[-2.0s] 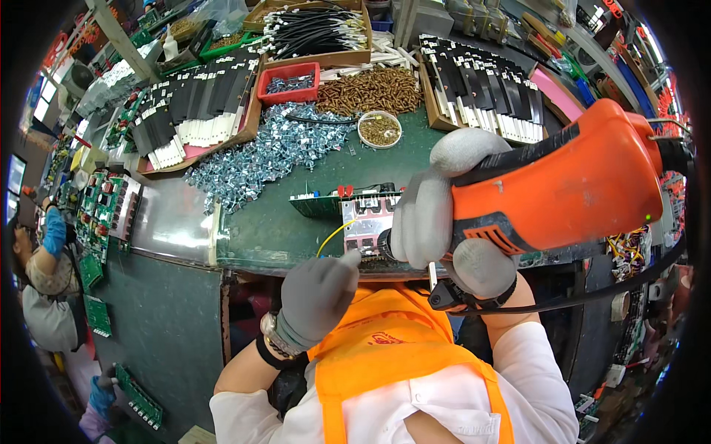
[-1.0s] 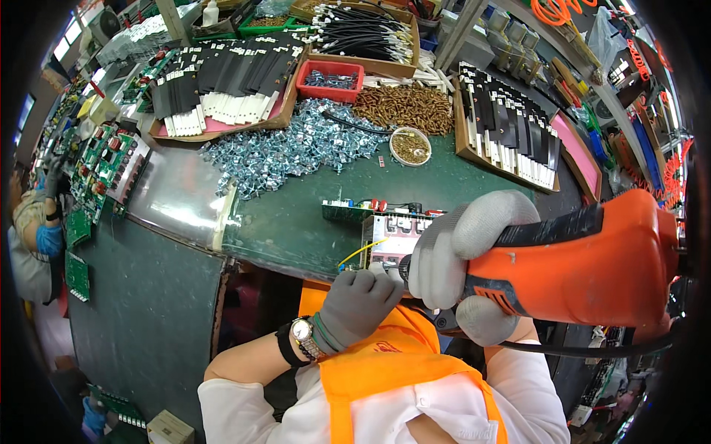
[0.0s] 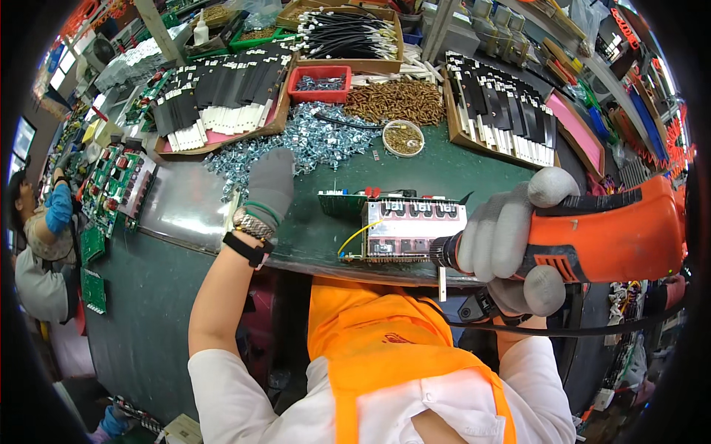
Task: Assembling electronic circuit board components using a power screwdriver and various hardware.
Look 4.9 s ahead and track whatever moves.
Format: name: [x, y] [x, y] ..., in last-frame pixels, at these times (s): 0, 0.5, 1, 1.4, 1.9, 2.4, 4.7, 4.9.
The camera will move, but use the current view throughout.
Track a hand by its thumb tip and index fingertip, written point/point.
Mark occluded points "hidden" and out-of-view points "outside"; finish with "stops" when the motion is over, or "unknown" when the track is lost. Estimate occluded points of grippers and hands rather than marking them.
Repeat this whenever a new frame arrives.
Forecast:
orange power screwdriver: [572, 239] [596, 252] [602, 258] [586, 219] [583, 218] [570, 217] [620, 258] [617, 245]
small metal clip with screw: hidden [390, 251] [398, 249] [406, 253] hidden hidden hidden hidden
left hand: [291, 168]/[293, 160] [382, 253]/[391, 245] [388, 251]/[390, 242] [410, 273]/[409, 254] [412, 284]/[415, 264] [411, 283]/[417, 264] [414, 235]/[416, 234] [416, 240]/[416, 233]
right hand: [531, 282]/[528, 163] [613, 307]/[633, 191] [600, 323]/[635, 208] [563, 236]/[548, 141] [548, 278]/[536, 167] [532, 287]/[525, 156] [626, 306]/[660, 198] [631, 292]/[642, 172]

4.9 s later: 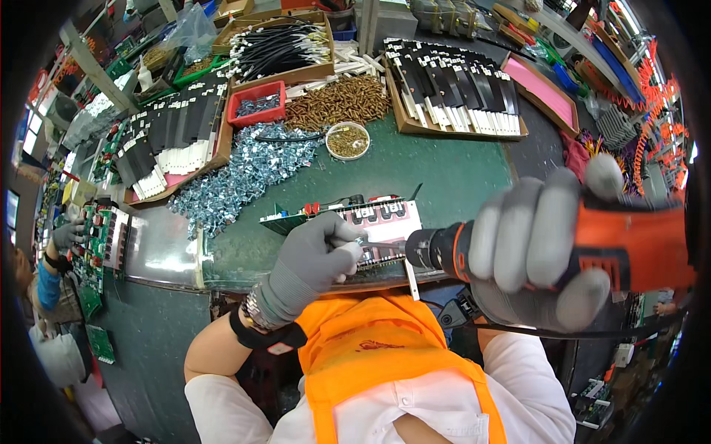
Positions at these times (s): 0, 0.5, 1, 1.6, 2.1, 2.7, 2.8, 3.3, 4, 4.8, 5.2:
orange power screwdriver: [572, 246] [556, 207] [557, 208] [533, 243] [528, 206] [548, 171] [544, 158] [553, 119] [579, 130] [577, 161] [577, 168]
brass screw: hidden hidden hidden hidden hidden hidden hidden hidden [382, 154] [452, 138] [444, 154]
small metal clip with screw: [362, 244] [391, 257] hidden hidden hidden hidden hidden hidden hidden hidden hidden
left hand: [358, 250]/[359, 242] [392, 276]/[389, 252] [392, 289]/[402, 258] [398, 287]/[403, 266] [341, 197]/[352, 177] [327, 124]/[333, 105] [325, 116]/[325, 106] [325, 100]/[327, 101] [383, 162]/[382, 159] [359, 64]/[366, 64] [358, 68]/[365, 56]
right hand: [599, 310]/[604, 129] [526, 237]/[509, 132] [503, 260]/[483, 153] [456, 310]/[453, 204] [503, 273]/[478, 171] [546, 213]/[529, 144] [547, 202]/[526, 137] [566, 155]/[539, 71] [617, 170]/[613, 88] [603, 166]/[597, 133] [606, 171]/[598, 138]

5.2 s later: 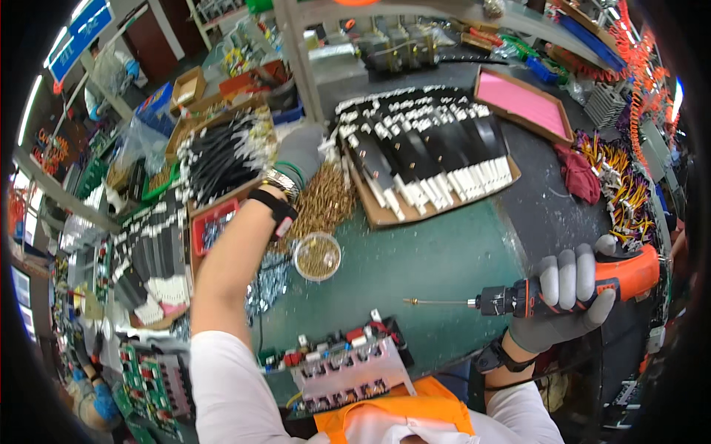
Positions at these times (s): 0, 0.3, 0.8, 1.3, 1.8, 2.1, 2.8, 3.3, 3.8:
orange power screwdriver: [578, 286] [512, 355] outside outside outside [327, 443] [383, 380] [504, 424] [535, 420]
white plastic strip: hidden [287, 321] [291, 367] [293, 366] [298, 365] [297, 364] [292, 369] stops
brass screw: [411, 301] [331, 372] [241, 435] outside hidden hidden hidden hidden hidden
left hand: [318, 154]/[322, 137] [300, 299]/[302, 272] [303, 339]/[301, 323] [308, 333]/[306, 318] [310, 325]/[309, 312] [313, 326]/[313, 316] [323, 279]/[324, 267] [324, 198]/[336, 186] [313, 191]/[315, 185]
right hand: [614, 289]/[611, 231] [557, 376]/[563, 273] outside/[303, 382] outside/[201, 366] outside/[200, 431] outside/[268, 404] [395, 396]/[336, 329] outside/[545, 348] outside/[568, 355]

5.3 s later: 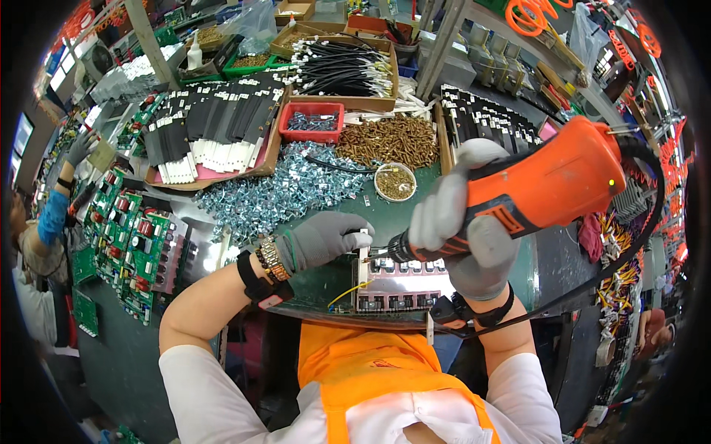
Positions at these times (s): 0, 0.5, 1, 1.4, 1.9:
orange power screwdriver: [517, 198] [484, 214] [479, 199] [458, 210] [435, 215]
brass screw: [366, 260] [334, 260] [328, 254] [320, 248] [308, 249]
right hand: [477, 223]/[461, 140] [395, 267]/[397, 182] [594, 233]/[413, 133] [560, 283]/[416, 173] [553, 244]/[412, 112]

